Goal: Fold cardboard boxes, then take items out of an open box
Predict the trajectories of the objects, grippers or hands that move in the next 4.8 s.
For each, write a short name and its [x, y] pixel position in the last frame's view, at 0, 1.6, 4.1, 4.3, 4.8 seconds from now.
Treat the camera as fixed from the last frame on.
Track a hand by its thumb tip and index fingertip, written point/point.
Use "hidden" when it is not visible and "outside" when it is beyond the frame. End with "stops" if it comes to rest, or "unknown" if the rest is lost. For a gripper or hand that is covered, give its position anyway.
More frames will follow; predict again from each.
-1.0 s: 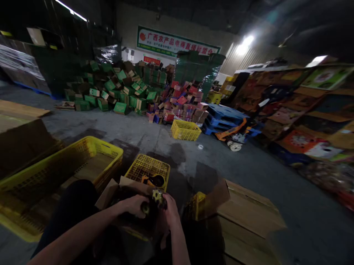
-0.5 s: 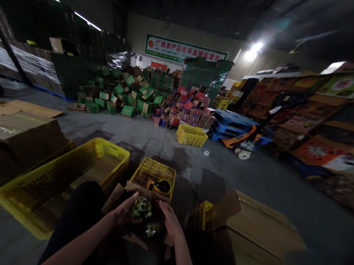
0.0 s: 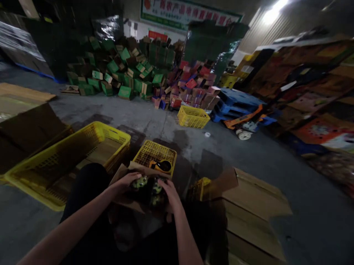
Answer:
wrapped green item with black spots: [157, 193] [164, 189] [166, 193] [165, 194] [163, 189]
wrapped green item with black spots: [139, 182] hidden hidden hidden [148, 185]
left hand: [142, 176]/[144, 176] [162, 190]/[161, 189] [160, 197]/[162, 190] [151, 193]/[155, 185] [150, 175]/[150, 175]
right hand: [159, 181]/[160, 180] [169, 176]/[167, 177] [166, 184]/[163, 180] [167, 185]/[163, 180] [159, 181]/[158, 181]

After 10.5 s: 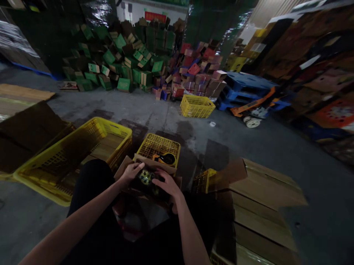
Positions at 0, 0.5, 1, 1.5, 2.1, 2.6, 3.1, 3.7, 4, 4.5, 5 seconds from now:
wrapped green item with black spots: [145, 177] [149, 177] [148, 176] [153, 178] hidden hidden hidden hidden hidden hidden hidden
wrapped green item with black spots: hidden hidden hidden hidden hidden hidden [159, 176] [147, 180] [146, 176] [150, 174] [159, 161]
left hand: [144, 163]/[143, 170] [146, 165]/[146, 173] [139, 169]/[136, 172] unknown
right hand: [153, 179]/[153, 174] [159, 176]/[157, 182] [160, 176]/[157, 174] [158, 185]/[159, 172] [154, 181]/[149, 178] [159, 189]/[152, 183] [163, 173]/[161, 171] [157, 187]/[154, 181] [155, 187]/[155, 176] [165, 170]/[165, 164] [166, 162]/[166, 157]

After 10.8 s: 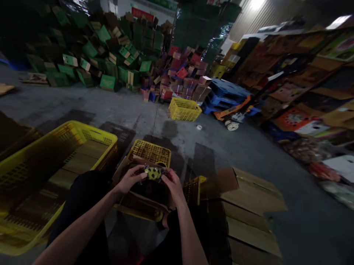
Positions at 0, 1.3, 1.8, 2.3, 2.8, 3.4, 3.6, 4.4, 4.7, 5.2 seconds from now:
left hand: [146, 174]/[149, 168] [142, 167]/[144, 165] [145, 172]/[145, 163] [148, 180]/[149, 166] [146, 172]/[143, 172] [147, 173]/[146, 170] [147, 174]/[148, 168] [148, 177]/[151, 170] [148, 178]/[150, 169] [148, 176]/[150, 167]
right hand: [163, 175]/[163, 168] [162, 173]/[161, 168] [165, 174]/[163, 166] [162, 176]/[163, 167] [163, 176]/[162, 173] [162, 176]/[163, 174] [164, 175]/[163, 174] [162, 177]/[162, 174] [159, 177]/[157, 170] [155, 183]/[157, 170]

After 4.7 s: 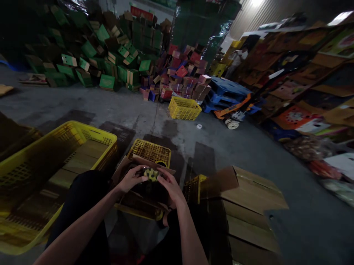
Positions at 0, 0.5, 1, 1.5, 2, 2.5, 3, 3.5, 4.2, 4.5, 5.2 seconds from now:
right hand: [158, 176]/[157, 169] [155, 182]/[156, 169] [157, 179]/[160, 166] [158, 177]/[161, 166] [163, 173]/[163, 170] [164, 173]/[164, 172] [160, 174]/[160, 170] [162, 174]/[162, 173] [154, 179]/[156, 167] [155, 180]/[157, 169] [157, 177]/[158, 167]

